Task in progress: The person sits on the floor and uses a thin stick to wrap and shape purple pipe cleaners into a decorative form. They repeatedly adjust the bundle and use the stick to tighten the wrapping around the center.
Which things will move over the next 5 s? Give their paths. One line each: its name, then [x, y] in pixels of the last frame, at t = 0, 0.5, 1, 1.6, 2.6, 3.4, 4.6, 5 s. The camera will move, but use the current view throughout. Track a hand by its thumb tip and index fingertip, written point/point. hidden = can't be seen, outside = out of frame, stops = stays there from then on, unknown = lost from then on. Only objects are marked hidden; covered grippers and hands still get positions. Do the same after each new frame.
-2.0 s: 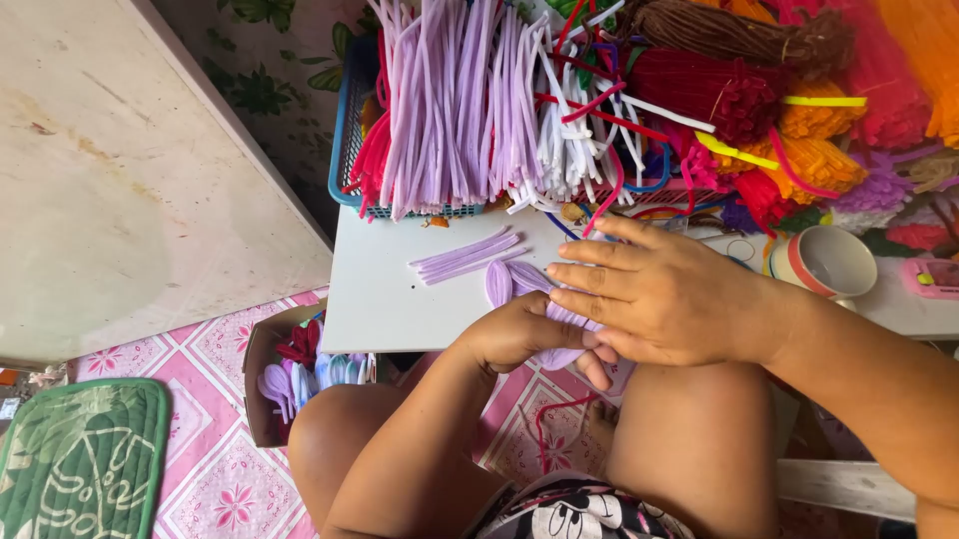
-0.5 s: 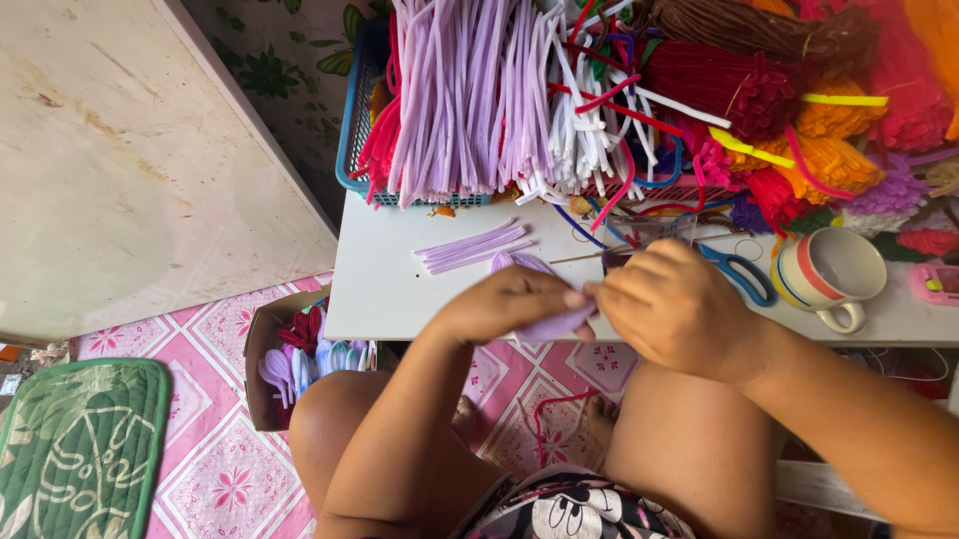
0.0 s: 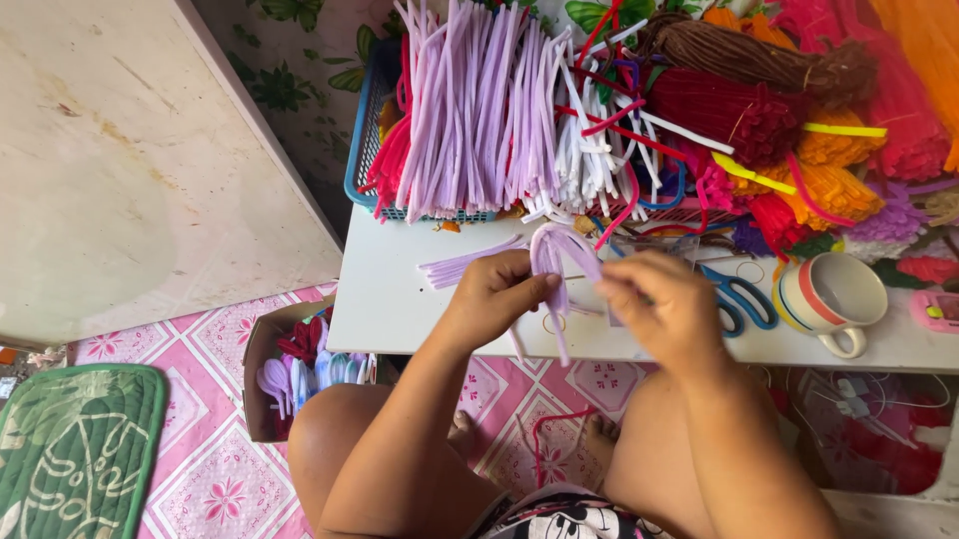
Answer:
lilac pipe cleaner petal bundle: [557, 269] [563, 310] [566, 320] [571, 341] [569, 319] [573, 302] [553, 313] [561, 318]
left hand: [561, 279]/[553, 294] [554, 305]/[549, 299] [558, 307]/[555, 313] [565, 330]/[559, 333] [544, 316]/[544, 316] [564, 305]/[557, 312] [546, 329]/[541, 308] [552, 325]/[537, 336]
right hand: [604, 280]/[597, 271] [571, 291]/[572, 292] [573, 319]/[584, 326] [578, 337]/[586, 341] [582, 315]/[585, 329] [549, 338]/[534, 336] [565, 319]/[576, 319] [577, 324]/[587, 325]

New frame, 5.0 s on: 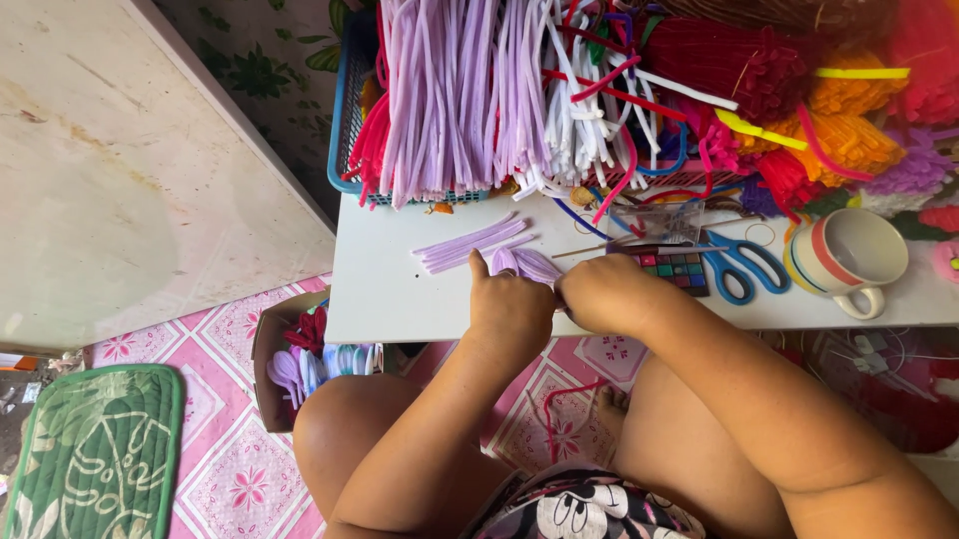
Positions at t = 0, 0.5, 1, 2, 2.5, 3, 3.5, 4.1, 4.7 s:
lilac pipe cleaner petal bundle: [556, 296] [573, 304] [571, 333] [551, 335] [548, 336] [560, 327] [573, 300] [589, 269] [576, 256]
left hand: [546, 305]/[533, 316] [580, 321]/[576, 334] [590, 341]/[602, 357] [573, 317]/[579, 324] [581, 322]/[584, 325] [593, 309]/[603, 308] [599, 304]/[582, 315] [576, 279]/[567, 284] [568, 267]/[561, 278]
right hand: [573, 302]/[585, 302] [577, 305]/[590, 294] [587, 309]/[578, 312] [587, 311]/[586, 314] [584, 310]/[589, 316] [593, 294]/[593, 299] [600, 308]/[608, 310] [617, 291]/[619, 286] [599, 265]/[601, 266]

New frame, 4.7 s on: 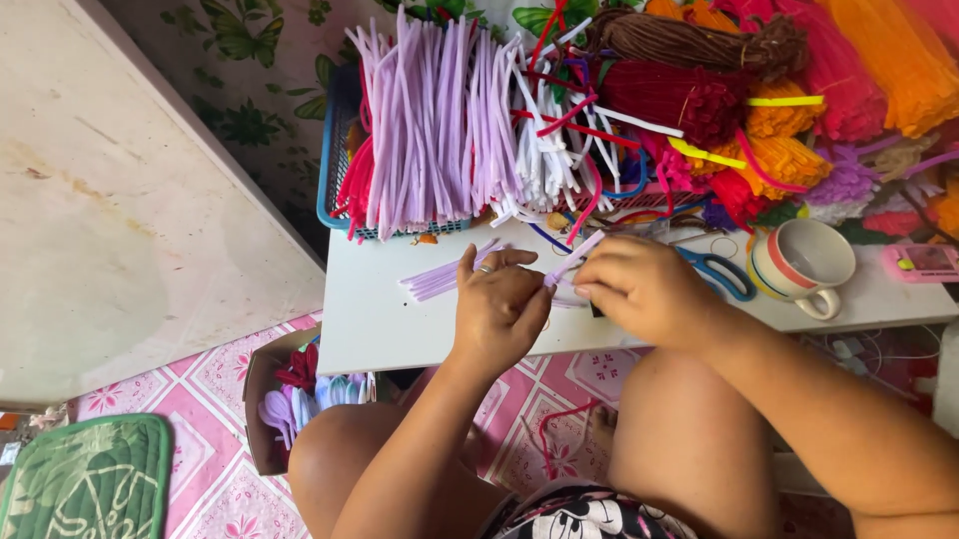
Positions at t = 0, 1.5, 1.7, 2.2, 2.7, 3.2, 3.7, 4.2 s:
lilac pipe cleaner petal bundle: [557, 279] [578, 310] [580, 318] [559, 289] [558, 312] [559, 329] [543, 287] [544, 281]
left hand: [551, 289]/[545, 300] [576, 315]/[581, 323] [591, 306]/[594, 306] [577, 296]/[576, 291] [573, 317]/[567, 320] [575, 326]/[555, 333] [559, 288]/[550, 289] [554, 292]/[547, 293]
right hand: [579, 285]/[581, 286] [589, 330]/[591, 332] [590, 339]/[597, 339] [585, 312]/[594, 307] [570, 284]/[564, 264] [577, 306]/[562, 298] [565, 297]/[559, 294] [549, 301]/[567, 312]

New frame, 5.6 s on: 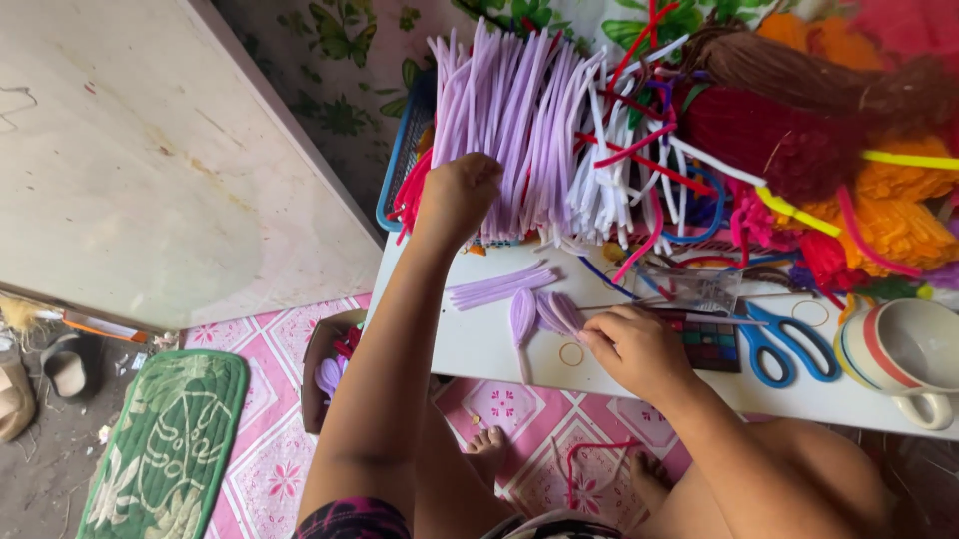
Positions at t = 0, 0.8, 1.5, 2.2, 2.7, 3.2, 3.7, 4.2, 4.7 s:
long lilac pipe cleaner: hidden [519, 28] [588, 344] [590, 226] [562, 249] [518, 260] [553, 317] [552, 345] [506, 320]
left hand: [492, 182]/[500, 170] [490, 123]/[486, 103] [501, 346]/[510, 342] [484, 324]/[475, 323] [626, 319]/[617, 319] [603, 321]/[598, 320] [621, 351]/[615, 344] [534, 336]/[535, 321] [448, 298]/[456, 284]
right hand: [588, 333]/[589, 332] [625, 314]/[619, 314] [680, 348]/[658, 332] [702, 296]/[697, 289] [630, 323]/[624, 324] [611, 342]/[600, 335] [626, 349]/[613, 352] [616, 384]/[607, 391] [584, 358]/[578, 367]

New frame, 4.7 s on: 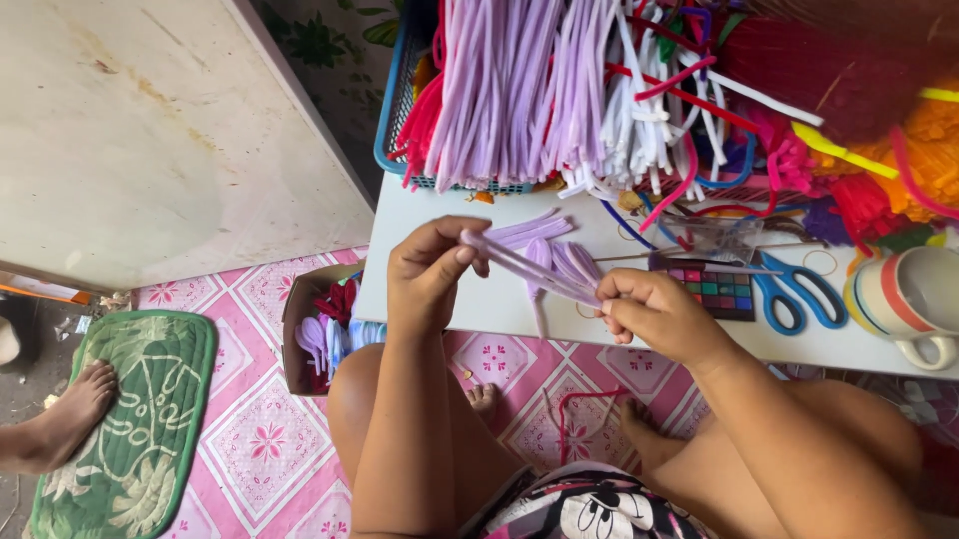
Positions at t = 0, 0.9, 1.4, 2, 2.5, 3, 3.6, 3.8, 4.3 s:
long lilac pipe cleaner: [532, 269] [495, 257] [485, 242] [461, 246] [454, 240] [547, 274] [600, 301] [605, 300] [608, 286]
bunch of short lilac pipe cleaners: [521, 234] [521, 234] [507, 225] [504, 225] [513, 192] [564, 279] [621, 307] [623, 305] [622, 289]
left hand: [474, 245]/[479, 230] [458, 253]/[455, 252] [477, 265]/[473, 263] [465, 253]/[467, 258] [464, 241]/[462, 251] [565, 280]/[556, 281] [616, 299]/[611, 297] [619, 303]/[613, 302] [622, 286]/[609, 292]
right hand: [606, 310]/[599, 318] [532, 299]/[524, 287] [526, 244]/[523, 244] [517, 246]/[513, 246] [516, 195]/[514, 186] [570, 270]/[572, 254] [626, 291]/[628, 267] [631, 290]/[636, 262] [639, 279]/[640, 247]

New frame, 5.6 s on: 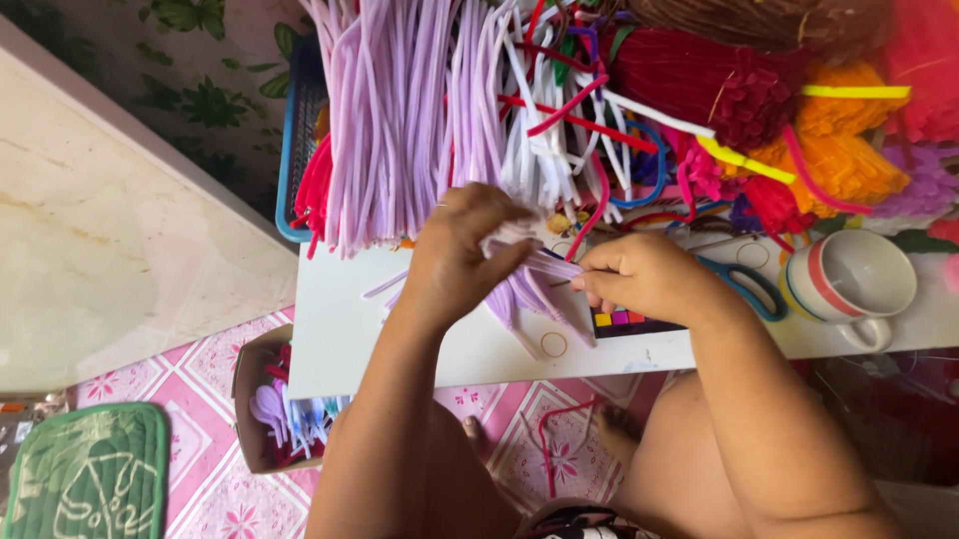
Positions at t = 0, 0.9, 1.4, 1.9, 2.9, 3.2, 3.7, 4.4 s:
bunch of short lilac pipe cleaners: [554, 268] [568, 298] [555, 271] [548, 265] [568, 306] [555, 310] [512, 273] [493, 248]
left hand: [535, 242]/[535, 214] [555, 299]/[559, 296] [558, 245]/[553, 252] [547, 226]/[544, 233] [585, 303]/[581, 317] [568, 304]/[558, 315] [528, 266]/[514, 285] [510, 230]/[514, 249]
right hand: [587, 283]/[585, 295] [588, 292]/[579, 295] [562, 255]/[568, 267] [524, 287]/[530, 299] [585, 278]/[569, 279] [567, 278]/[556, 282] [513, 153]/[516, 160] outside

